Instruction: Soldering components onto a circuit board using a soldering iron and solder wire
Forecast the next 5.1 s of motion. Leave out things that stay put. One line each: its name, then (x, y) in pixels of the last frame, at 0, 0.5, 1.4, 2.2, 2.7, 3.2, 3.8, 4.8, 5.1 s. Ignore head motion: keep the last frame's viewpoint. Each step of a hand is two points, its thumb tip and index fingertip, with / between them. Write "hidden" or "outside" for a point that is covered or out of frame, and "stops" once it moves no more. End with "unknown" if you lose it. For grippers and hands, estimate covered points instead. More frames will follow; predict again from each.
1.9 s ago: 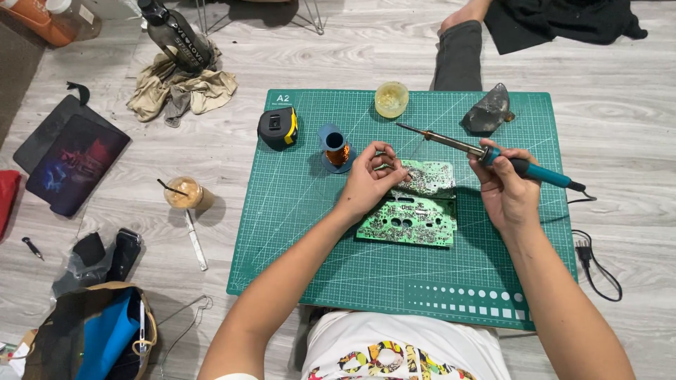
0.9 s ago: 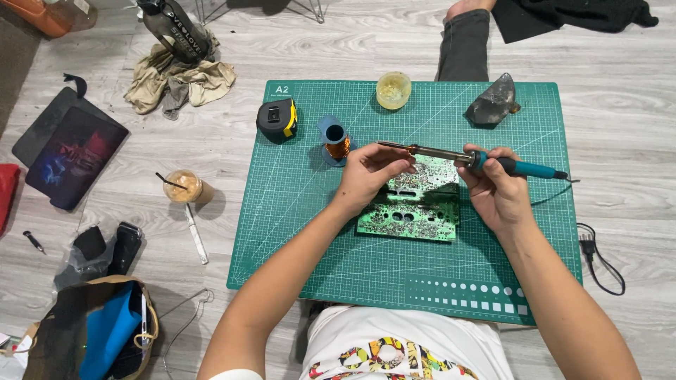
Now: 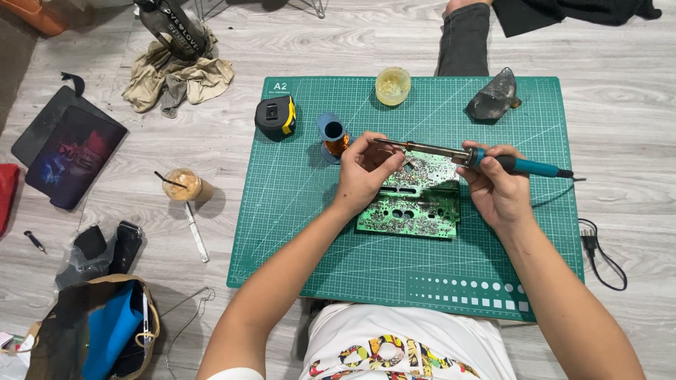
teal-handled soldering iron: (477, 158) (478, 154) (491, 145) (494, 153) (477, 158) (473, 159) (475, 159) (490, 150) (492, 153)
left hand: (403, 156)/(391, 148) (399, 154)/(380, 152) (406, 160)/(389, 156) (403, 156)/(403, 149) (411, 162)/(388, 170) (408, 163)/(383, 173) (410, 172)/(380, 183) (414, 181)/(396, 180) (413, 178)/(412, 175)
right hand: (489, 159)/(493, 154) (488, 155)/(494, 155) (506, 145)/(510, 144) (509, 151)/(511, 148) (491, 155)/(492, 152) (488, 159)/(489, 156) (490, 157)/(493, 153) (509, 148)/(503, 143) (514, 149)/(505, 145)

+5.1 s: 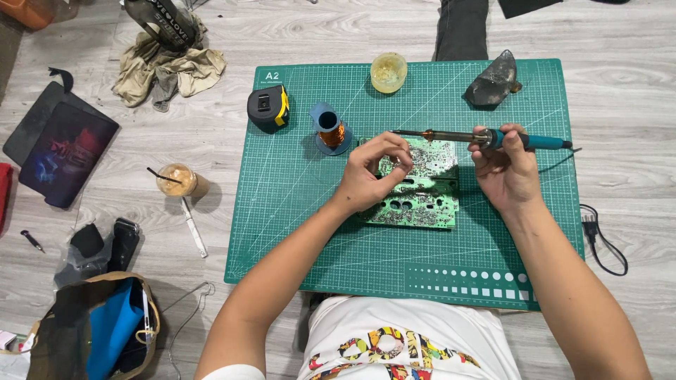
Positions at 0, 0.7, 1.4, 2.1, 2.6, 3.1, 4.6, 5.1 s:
teal-handled soldering iron: (493, 138) (490, 142) (489, 139) (481, 144) (477, 148) (473, 157) (477, 153) (478, 150)
left hand: (410, 167)/(410, 164) (412, 165)/(419, 170) (391, 138)/(398, 117) (398, 143)/(405, 158) (398, 151)/(403, 147) (398, 146)/(401, 144) (397, 163)/(403, 148) (401, 158)/(406, 144)
right hand: (516, 133)/(507, 129) (509, 138)/(502, 132) (507, 137)/(505, 130) (494, 143)/(497, 135) (489, 148)/(492, 140) (487, 154)/(488, 147) (494, 149)/(493, 146) (495, 145)/(495, 143)

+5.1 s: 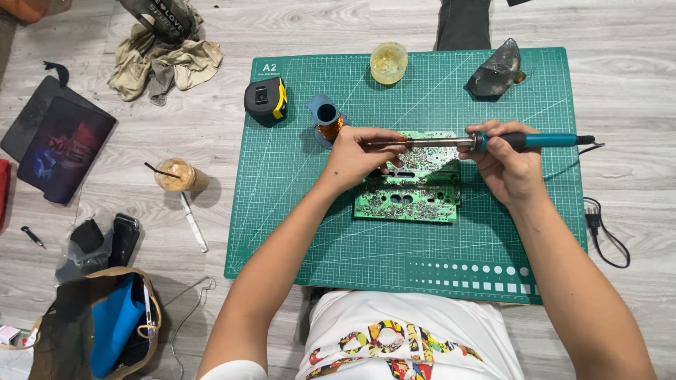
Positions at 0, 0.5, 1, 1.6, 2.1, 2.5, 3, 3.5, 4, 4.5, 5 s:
teal-handled soldering iron: (480, 141) (495, 133) (492, 135) (489, 137) (487, 137) (480, 137) (469, 140) (481, 142) (486, 140) (481, 142) (480, 143)
left hand: (400, 150)/(404, 135) (388, 134)/(400, 120) (411, 157)/(411, 129) (410, 156)/(411, 137) (410, 158)/(412, 133) (412, 154)/(407, 119) (404, 157)/(399, 137) (415, 164)/(413, 150) (393, 150)/(410, 140) (405, 150)/(406, 139) (402, 151)/(402, 136)
right hand: (497, 136)/(497, 134) (514, 129)/(510, 123) (509, 129)/(508, 124) (506, 131)/(504, 126) (504, 131)/(501, 127) (495, 133)/(494, 125) (483, 136)/(483, 130) (492, 136)/(490, 133) (499, 134)/(498, 128) (494, 136)/(493, 132) (493, 136)/(492, 132)

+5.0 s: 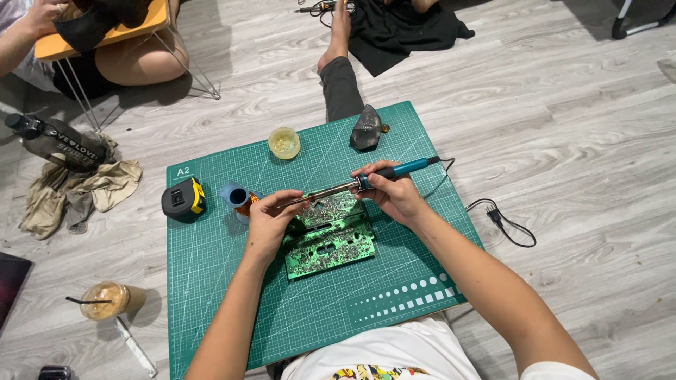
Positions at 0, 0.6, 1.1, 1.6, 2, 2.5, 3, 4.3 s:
teal-handled soldering iron: (363, 183) (362, 181) (370, 179) (368, 178) (374, 176) (371, 171) (366, 169) (361, 175)
left hand: (305, 204)/(302, 192) (298, 203)/(294, 191) (299, 200)/(296, 182) (300, 203)/(298, 182) (304, 206)/(306, 186) (288, 194)/(288, 165) (304, 202)/(294, 176) (306, 202)/(307, 194)
right hand: (371, 175)/(369, 173) (371, 173)/(368, 171) (378, 171)/(374, 167) (376, 171)/(372, 168) (381, 167)/(375, 163) (379, 165)/(377, 159) (374, 166)/(374, 159) (368, 170)/(366, 165)

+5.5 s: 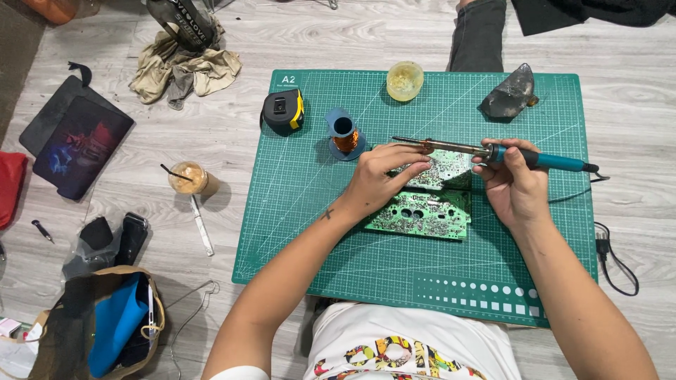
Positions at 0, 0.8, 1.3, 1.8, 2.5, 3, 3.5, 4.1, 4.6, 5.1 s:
left hand: (426, 170)/(429, 162) (426, 163)/(429, 159) (425, 164)/(428, 160) (424, 164)/(427, 160) (424, 162)/(421, 153) (427, 163)/(425, 148) (425, 165)/(425, 149) (422, 156)/(410, 146) (418, 152)/(421, 138) (429, 163)/(423, 141)
right hand: (509, 152)/(507, 142) (516, 150)/(510, 142) (517, 148)/(509, 141) (516, 149)/(508, 141) (516, 148)/(509, 143) (517, 149)/(510, 143) (516, 149)/(510, 144) (515, 148)/(510, 143) (515, 149)/(509, 144) (523, 147)/(513, 141)

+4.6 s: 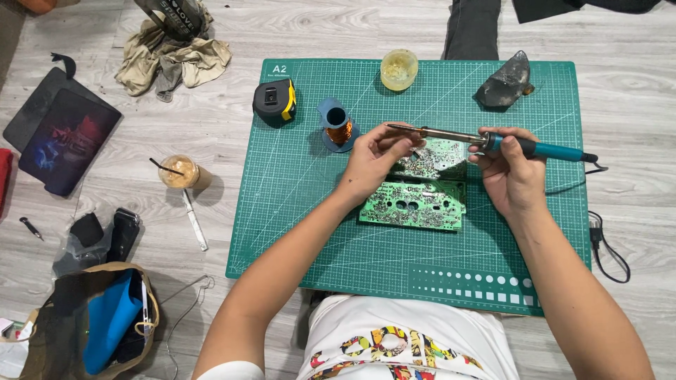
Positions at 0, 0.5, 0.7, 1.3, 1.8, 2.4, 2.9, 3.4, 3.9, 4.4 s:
left hand: (412, 142)/(415, 127) (424, 153)/(417, 130) (424, 153)/(417, 131) (418, 149)/(420, 136) (419, 149)/(422, 139) stops

